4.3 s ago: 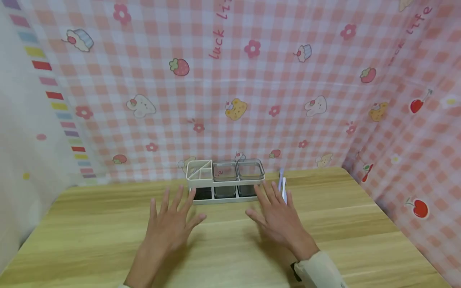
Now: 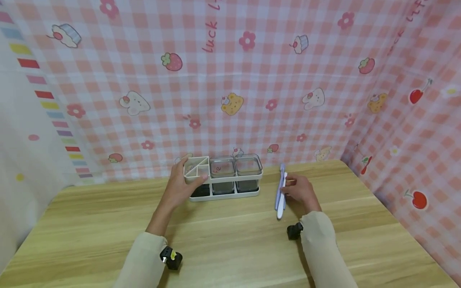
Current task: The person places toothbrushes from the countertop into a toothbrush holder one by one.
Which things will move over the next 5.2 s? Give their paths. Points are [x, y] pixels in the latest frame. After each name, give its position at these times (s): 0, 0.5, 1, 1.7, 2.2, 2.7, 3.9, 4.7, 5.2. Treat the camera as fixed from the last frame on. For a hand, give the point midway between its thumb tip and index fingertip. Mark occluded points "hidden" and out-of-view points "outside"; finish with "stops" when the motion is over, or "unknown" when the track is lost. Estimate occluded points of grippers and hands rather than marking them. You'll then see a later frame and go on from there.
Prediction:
white toothbrush: [282, 196] [284, 197] [284, 198] [281, 192] [276, 185] [267, 171] [241, 145] [222, 132] [215, 132]
right hand: [280, 183] [280, 183] [281, 183] [281, 176] [279, 166] [276, 151] [265, 126] [250, 118] [240, 119]

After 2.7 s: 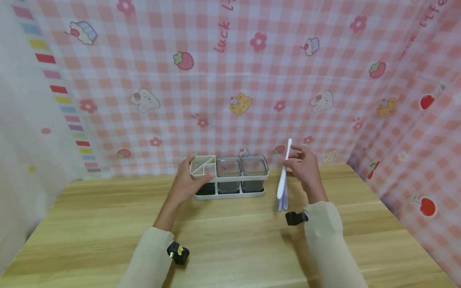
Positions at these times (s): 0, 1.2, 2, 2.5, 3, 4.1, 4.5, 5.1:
white toothbrush: [285, 170] [270, 142] [252, 131] [242, 131] [231, 137] [219, 148] [216, 156] [214, 160]
right hand: [283, 152] [273, 127] [258, 119] [249, 120] [237, 125] [222, 138] [218, 144] [218, 151]

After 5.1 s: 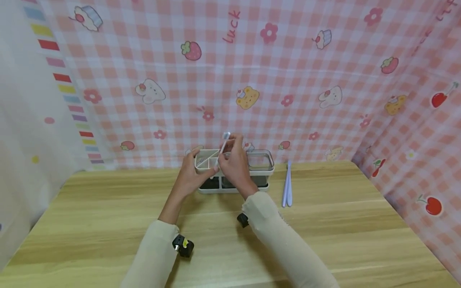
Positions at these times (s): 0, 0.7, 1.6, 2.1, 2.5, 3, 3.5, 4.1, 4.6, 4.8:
right hand: [224, 145] [222, 149] [228, 151] [242, 146] [253, 144] [269, 140] [278, 143] [281, 155] [282, 163] [284, 165]

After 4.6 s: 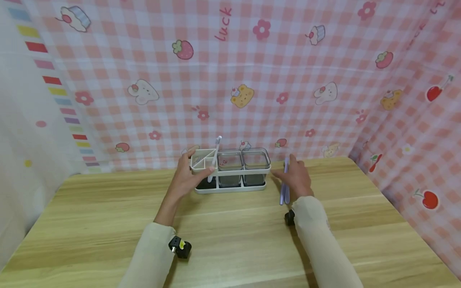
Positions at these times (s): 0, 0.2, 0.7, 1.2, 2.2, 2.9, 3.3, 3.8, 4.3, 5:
light purple toothbrush: [284, 184] [284, 184] [287, 182] [288, 181] [287, 178] [286, 168] [286, 164] [281, 157] [274, 148] [262, 134]
light purple toothbrush: [287, 186] [287, 186] [290, 184] [288, 180] [287, 176] [287, 168] [287, 163] [266, 170] stops
right hand: [279, 161] [281, 163] [284, 168] [285, 168] [288, 162] [289, 152] [291, 147] [292, 138] [289, 127] [282, 119]

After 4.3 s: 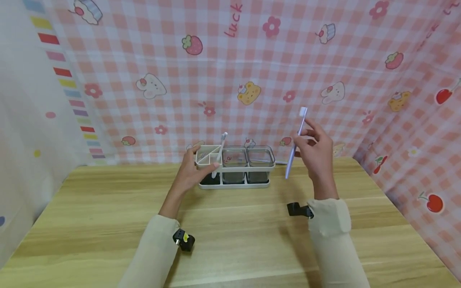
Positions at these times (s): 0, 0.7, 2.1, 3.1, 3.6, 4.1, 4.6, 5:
light purple toothbrush: [296, 143] [287, 131] [263, 124] [239, 132] [231, 137] [226, 143] [223, 148] [222, 151]
right hand: [295, 126] [288, 117] [266, 115] [245, 122] [234, 130] [228, 135] [226, 139] [225, 143]

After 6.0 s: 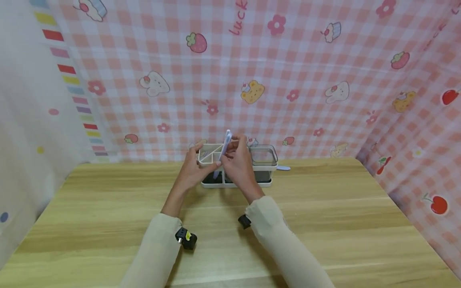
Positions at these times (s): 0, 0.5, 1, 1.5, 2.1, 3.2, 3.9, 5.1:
light purple toothbrush: [278, 168] [278, 168] [278, 168] [278, 168] [278, 168] [277, 167] [277, 169] [289, 133]
right hand: [226, 146] [232, 144] [251, 138] [273, 136] [279, 146] [271, 168] [272, 168] [288, 147]

